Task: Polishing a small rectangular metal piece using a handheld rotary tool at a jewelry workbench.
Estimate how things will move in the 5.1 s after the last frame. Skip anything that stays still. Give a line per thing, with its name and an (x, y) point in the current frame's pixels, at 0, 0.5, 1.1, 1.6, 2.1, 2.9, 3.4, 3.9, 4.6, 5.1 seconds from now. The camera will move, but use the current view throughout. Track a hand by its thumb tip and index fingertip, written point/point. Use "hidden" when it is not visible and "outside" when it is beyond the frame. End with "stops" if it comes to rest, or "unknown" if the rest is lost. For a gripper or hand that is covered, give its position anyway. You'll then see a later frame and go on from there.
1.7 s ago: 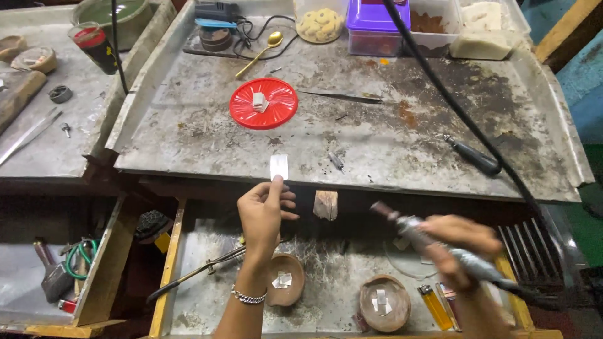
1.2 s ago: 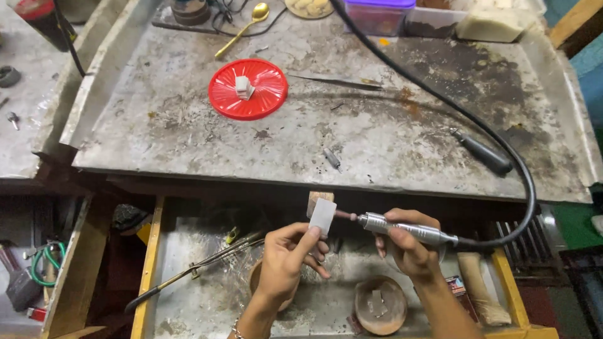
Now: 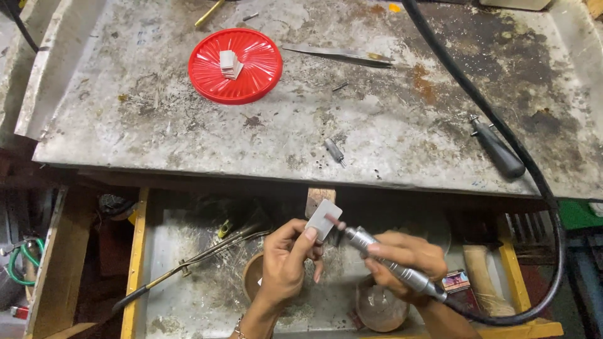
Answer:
silver rotary tool handpiece: (391, 262) (396, 258) (390, 266) (400, 268) (400, 263) (391, 277) (402, 270) (397, 270) (380, 276) (381, 276)
right hand: (366, 258)/(369, 249) (373, 254)/(376, 243) (370, 265)/(372, 254) (378, 260)/(383, 248) (379, 254)/(383, 241) (368, 276)/(375, 255) (381, 261)/(387, 250) (376, 263)/(384, 250) (356, 275)/(361, 257) (357, 272)/(362, 255)

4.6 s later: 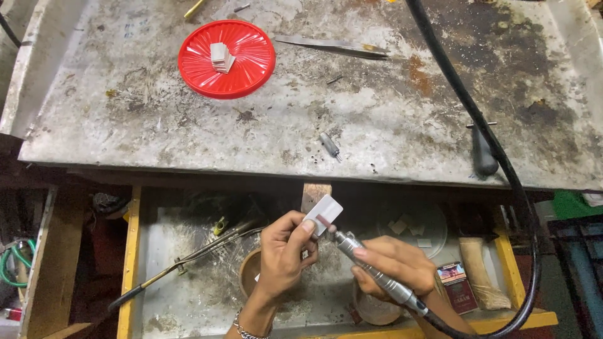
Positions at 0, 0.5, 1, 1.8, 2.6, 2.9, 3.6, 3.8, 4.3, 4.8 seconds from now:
silver rotary tool handpiece: (377, 270) (378, 270) (377, 268) (378, 268) (398, 259) (378, 271) (374, 268) (389, 255) (386, 260) (381, 268)
right hand: (353, 269)/(358, 251) (353, 266)/(358, 249) (354, 266)/(358, 249) (354, 269)/(360, 249) (375, 254)/(383, 235) (353, 269)/(359, 247) (347, 264)/(355, 247) (366, 247)/(371, 234) (366, 252)/(372, 240) (357, 262)/(364, 248)

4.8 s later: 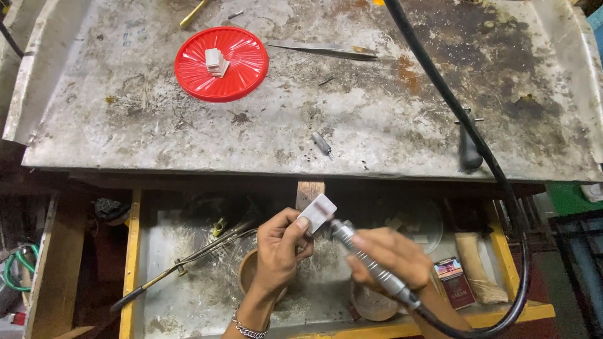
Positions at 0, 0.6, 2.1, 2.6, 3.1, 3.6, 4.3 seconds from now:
silver rotary tool handpiece: (373, 262) (370, 264) (377, 261) (377, 261) (381, 252) (383, 250) (363, 266)
right hand: (350, 257)/(356, 243) (348, 257)/(353, 244) (355, 259)/(363, 244) (355, 256)/(361, 241) (359, 245)/(366, 232) (360, 246)/(367, 228) (337, 259)/(342, 244)

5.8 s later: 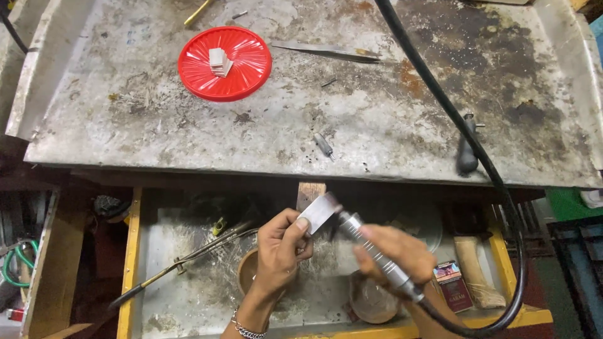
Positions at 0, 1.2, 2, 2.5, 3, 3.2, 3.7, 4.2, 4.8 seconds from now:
silver rotary tool handpiece: (378, 254) (363, 264) (359, 262) (366, 258) (375, 252) (366, 267) (395, 249) (407, 242) (405, 246)
left hand: (305, 220)/(307, 236) (304, 221)/(305, 239) (304, 220)/(307, 236) (303, 219)/(302, 239) (304, 220)/(302, 237) (303, 219)/(305, 236) (301, 222)/(311, 235) (303, 232)/(312, 239) (306, 228)/(312, 215)
right hand: (356, 246)/(363, 233) (338, 258)/(344, 244) (335, 258)/(339, 242) (342, 255)/(348, 240) (350, 247)/(359, 231) (342, 261)/(349, 249) (376, 248)/(386, 230) (391, 248)/(399, 225) (388, 247)/(394, 224)

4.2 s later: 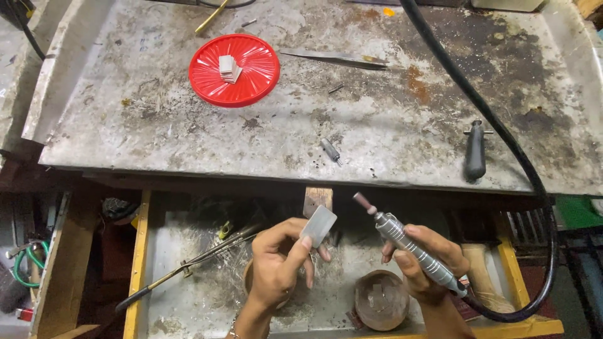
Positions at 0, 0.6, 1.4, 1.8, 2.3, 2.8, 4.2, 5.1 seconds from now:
silver rotary tool handpiece: (416, 249) (414, 253) (403, 256) (386, 271) (380, 264) (380, 257) (380, 259) (378, 269)
small rectangular metal plate: (318, 226) (317, 220) (320, 213) stops
left hand: (311, 236)/(320, 244) (314, 233)/(320, 219) (318, 223)/(324, 214) stops
right hand: (400, 254)/(408, 232) (397, 254)/(403, 230) (384, 253)/(390, 231) (360, 269)/(367, 250) (356, 265)/(362, 244) (361, 252)/(365, 238) (354, 251)/(364, 235) (352, 264)/(360, 248)

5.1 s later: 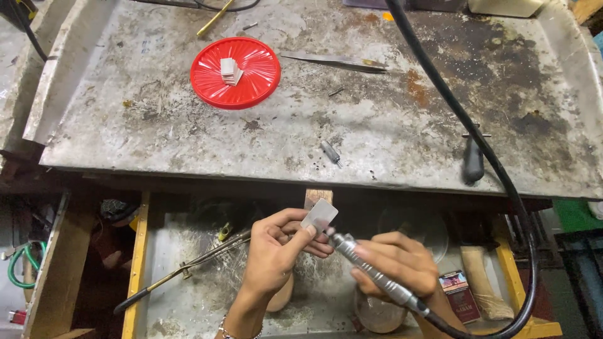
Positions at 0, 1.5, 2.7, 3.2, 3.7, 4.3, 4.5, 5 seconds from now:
silver rotary tool handpiece: (377, 271) (381, 241) (396, 263) (397, 261) (401, 257) (390, 265) (393, 255) (394, 252)
small rectangular metal plate: (318, 218) (337, 228) (321, 222) stops
left hand: (317, 226)/(323, 220) (339, 244)/(347, 239) (324, 230)/(325, 241) (322, 231)/(321, 240) (321, 230)/(322, 238) (321, 230)/(325, 235) (320, 231)/(321, 238) (321, 230)/(321, 239)
right hand: (351, 266)/(359, 250) (347, 233)/(358, 232) (370, 262)/(373, 248) (371, 259)/(375, 245) (377, 253)/(382, 240) (364, 263)/(369, 250) (366, 252)/(369, 238) (367, 248)/(372, 235)

